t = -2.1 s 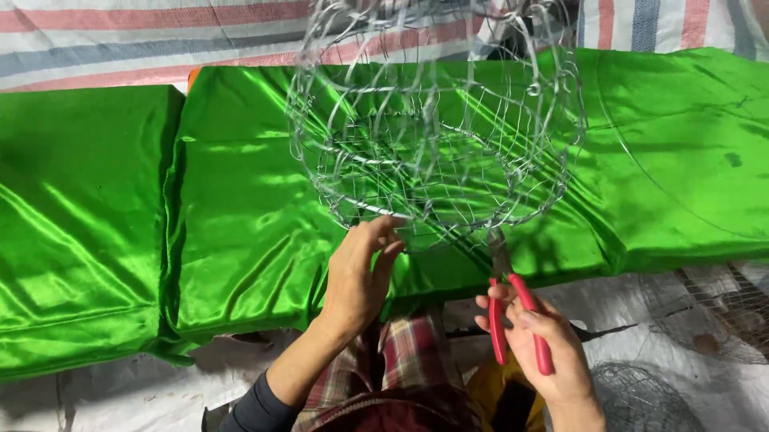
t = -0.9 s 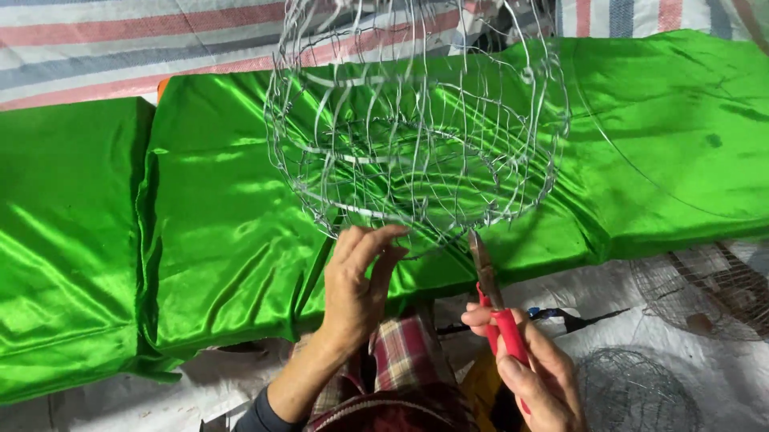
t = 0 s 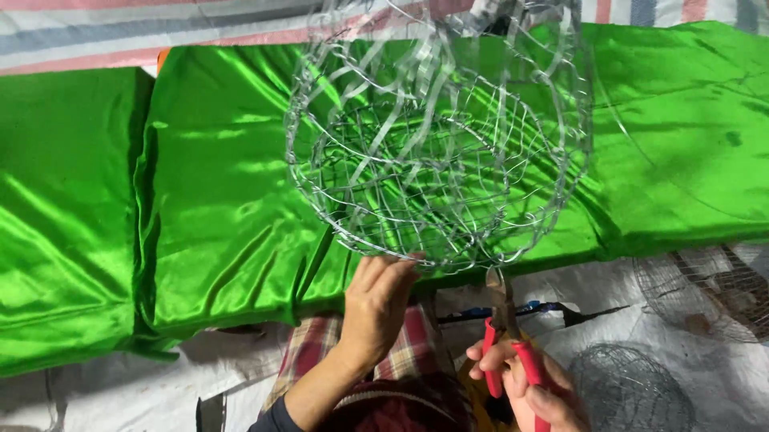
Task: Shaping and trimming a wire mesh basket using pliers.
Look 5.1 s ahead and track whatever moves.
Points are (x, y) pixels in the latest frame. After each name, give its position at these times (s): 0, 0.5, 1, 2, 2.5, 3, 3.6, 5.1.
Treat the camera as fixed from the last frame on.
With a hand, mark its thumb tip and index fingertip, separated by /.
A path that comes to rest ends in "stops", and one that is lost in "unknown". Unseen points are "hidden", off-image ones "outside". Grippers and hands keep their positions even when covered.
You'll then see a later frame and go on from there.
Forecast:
silver wire mesh basket: (440, 134) (466, 149) (479, 131) (385, 111) (404, 98) (415, 94) (429, 103) (425, 119)
red-handled pliers: (507, 338) (541, 332) (523, 341) (502, 331) (481, 324) (497, 314) (504, 326) (538, 317)
left hand: (415, 276)/(420, 256) (360, 222)/(322, 173) (406, 160)/(368, 152) outside/(271, 50) outside/(305, 14) outside/(341, 10) (439, 19)/(393, 5) (383, 61)/(354, 44)
right hand: (532, 391)/(494, 358) (556, 387)/(545, 385) (534, 392)/(517, 362) (517, 382)/(515, 352) (489, 374)/(486, 341) (508, 370)/(495, 375) (514, 386)/(496, 350) (556, 375)/(549, 359)

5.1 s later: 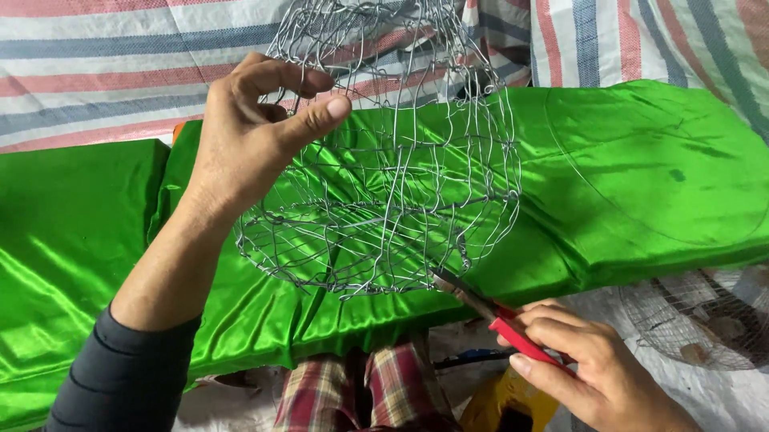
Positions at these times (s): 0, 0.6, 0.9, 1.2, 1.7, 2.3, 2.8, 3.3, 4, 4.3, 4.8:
silver wire mesh basket: (384, 150) (391, 136) (396, 118) (396, 112) (399, 122) (406, 129) (436, 174) (443, 190) (432, 196) (428, 198) (429, 204)
red-handled pliers: (499, 318) (514, 300) (551, 268) (588, 266) (517, 290) (486, 306) (508, 323) (511, 339) (571, 321) (576, 297) (570, 274)
left hand: (346, 107)/(325, 95) (339, 163)/(268, 77) (356, 193)/(301, 132) (349, 161)/(320, 125) (381, 186)/(359, 169) (403, 229)/(384, 217) (432, 325)/(418, 307) (406, 332)/(398, 318) (458, 254)/(438, 212) (486, 217)/(464, 166) (493, 238)/(464, 207)
right hand: (517, 369)/(510, 356) (533, 341)/(526, 340) (569, 310)/(547, 299) (596, 320)/(585, 320) (537, 344)/(509, 306) (508, 363)/(480, 326) (526, 377)/(512, 332) (529, 394)/(521, 351) (582, 394)/(592, 384) (589, 362)/(587, 360) (584, 345)/(579, 331)

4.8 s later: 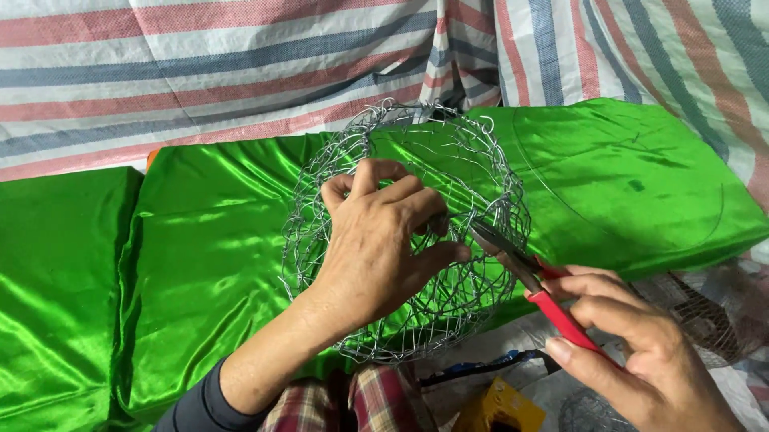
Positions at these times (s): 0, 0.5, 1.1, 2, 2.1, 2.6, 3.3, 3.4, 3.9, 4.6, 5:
red-handled pliers: (541, 290) (559, 292) (565, 292) (555, 286) (559, 288) (560, 285) (558, 280) (557, 280) (552, 289) (535, 282) (527, 275)
left hand: (469, 261)/(439, 232) (476, 254)/(453, 225) (456, 250)/(458, 222) (453, 252)/(457, 235) (454, 253)/(456, 235) (467, 248)/(458, 228) (466, 238)/(443, 237) (470, 238)/(446, 235) (486, 247)/(441, 243) (456, 244)/(427, 231) (451, 232)/(441, 199)
right hand: (556, 359)/(551, 345) (587, 354)/(567, 353) (622, 336)/(559, 317) (601, 356)/(556, 335) (605, 357)/(557, 332) (627, 359)/(555, 313) (626, 362)/(552, 304) (619, 361)/(573, 339) (596, 364)/(542, 326) (566, 348)/(545, 334) (557, 339)/(514, 305)

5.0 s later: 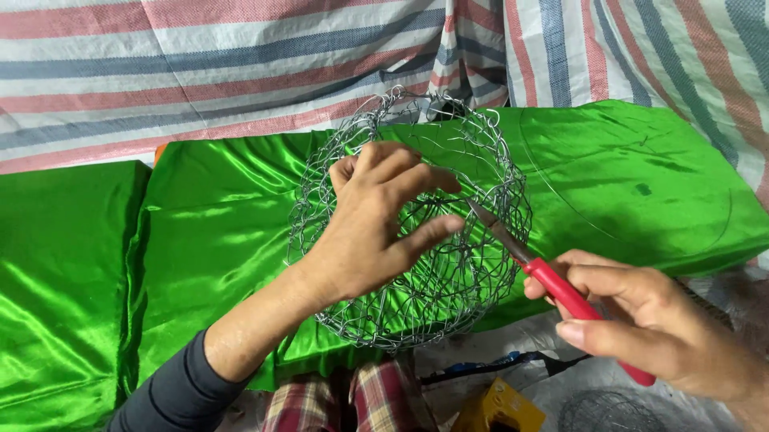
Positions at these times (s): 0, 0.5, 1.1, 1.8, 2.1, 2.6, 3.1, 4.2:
red-handled pliers: (541, 271) (576, 299) (532, 279) (534, 262) (533, 262) (524, 270) (520, 273) (562, 298)
left hand: (468, 226)/(457, 194) (450, 230)/(430, 213) (449, 229)/(440, 202) (450, 228)/(448, 205) (447, 225)/(447, 198) (443, 223)/(439, 207) (441, 220)/(448, 194) (453, 206)/(455, 206)
right hand: (571, 335)/(527, 301) (630, 377)/(592, 360) (587, 366)/(551, 348) (577, 338)/(542, 322) (564, 327)/(543, 322) (560, 345)/(515, 311) (534, 347)/(527, 329) (608, 362)/(567, 314)

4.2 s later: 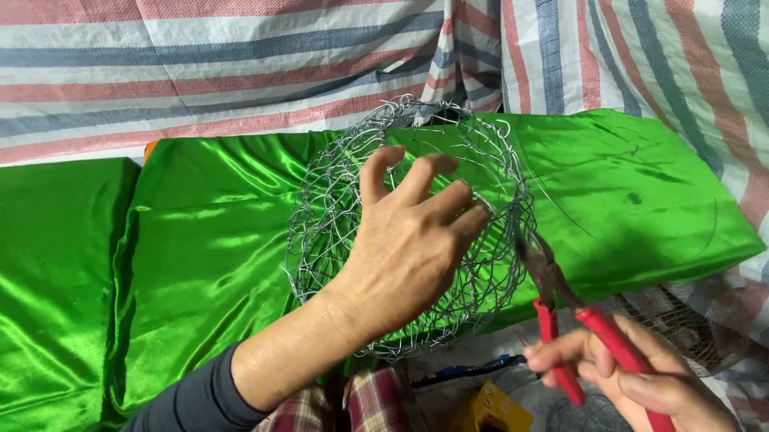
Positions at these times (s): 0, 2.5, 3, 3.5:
silver wire mesh basket: (411, 228) (429, 236) (436, 227) (453, 224)
red-handled pliers: (572, 312) (608, 271) (554, 246) (579, 275)
right hand: (618, 378)/(577, 329) (599, 306)/(594, 293) (553, 277)/(553, 262) (589, 292)/(577, 263)

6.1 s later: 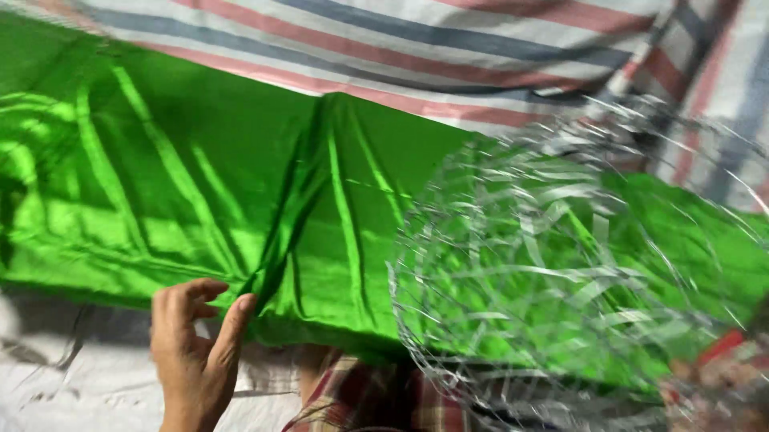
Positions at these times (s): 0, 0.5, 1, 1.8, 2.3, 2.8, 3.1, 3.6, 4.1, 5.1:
silver wire mesh basket: (583, 274) (581, 231) (535, 183) (508, 192) (491, 233) (511, 190) (501, 193) (500, 157) (494, 128) (488, 141)
red-handled pliers: (723, 352) (763, 399) (589, 363) outside (633, 299) (585, 301) (593, 307) (637, 277) (663, 298) (560, 325)
left hand: (248, 301)/(218, 288) (439, 92)/(459, 85) (379, 96)/(402, 97) (635, 90)/(578, 102) (588, 134)/(565, 136) (367, 286)/(361, 278) (454, 325)/(455, 292) (483, 290)/(473, 265) (469, 250)/(455, 243) (470, 267)/(459, 260)
right hand: outside (651, 402)/(676, 397) (546, 368)/(603, 351) (754, 335)/(730, 309) (610, 320)/(614, 303) (593, 307)/(586, 297) (608, 299)/(606, 289) (647, 263)/(639, 258) (619, 329)/(618, 322) (524, 371)/(542, 356)

